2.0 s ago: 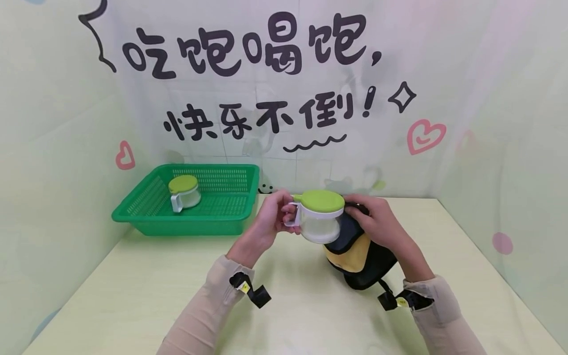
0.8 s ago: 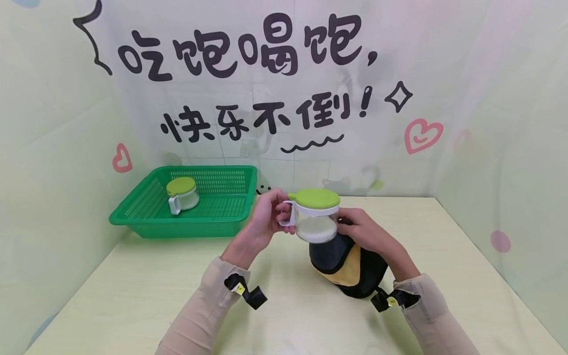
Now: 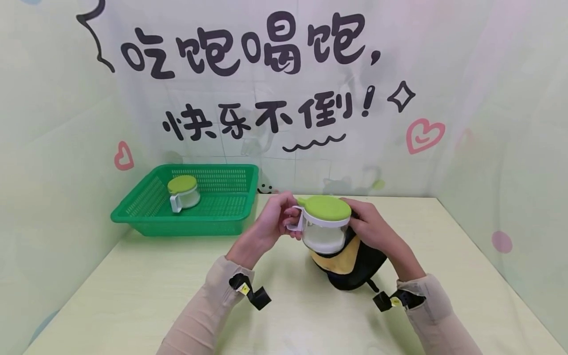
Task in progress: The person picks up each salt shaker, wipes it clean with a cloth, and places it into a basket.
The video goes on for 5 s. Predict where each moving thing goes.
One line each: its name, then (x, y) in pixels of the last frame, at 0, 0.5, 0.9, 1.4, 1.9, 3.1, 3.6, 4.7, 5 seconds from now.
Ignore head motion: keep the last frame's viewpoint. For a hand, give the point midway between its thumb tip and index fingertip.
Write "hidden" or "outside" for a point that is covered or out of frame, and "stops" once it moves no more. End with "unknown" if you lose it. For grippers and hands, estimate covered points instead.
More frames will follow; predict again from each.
clear salt shaker with green lid: (325, 222) (324, 222) (323, 220) (325, 223) (328, 228) (325, 224) (315, 210) (306, 190) (305, 189)
navy and yellow cloth: (348, 258) (341, 261) (341, 261) (341, 261) (343, 265) (337, 267) (336, 262) (331, 259) (325, 261)
left hand: (284, 208) (282, 206) (281, 205) (284, 207) (287, 210) (285, 208) (273, 200) (269, 193) (269, 192)
right hand: (328, 210) (323, 221) unknown

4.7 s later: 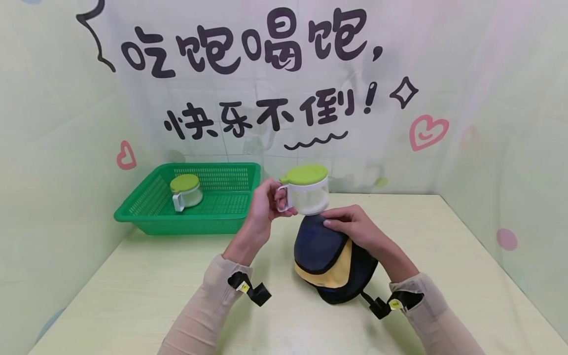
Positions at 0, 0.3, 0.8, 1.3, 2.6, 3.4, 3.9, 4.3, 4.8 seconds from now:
clear salt shaker with green lid: (307, 188) (306, 187) (304, 185) (301, 184) (311, 200) (264, 187) (219, 183) (221, 191) (222, 191)
navy and yellow cloth: (333, 257) (327, 260) (325, 260) (341, 250) (353, 245) (361, 234) (362, 235) (364, 235) (367, 233)
left hand: (271, 192) (270, 191) (270, 191) (265, 191) (269, 196) (234, 186) (203, 181) (206, 183) (211, 188)
right hand: (313, 220) (306, 222) (303, 221) (321, 210) (333, 202) (346, 193) (346, 193) (348, 193) (353, 190)

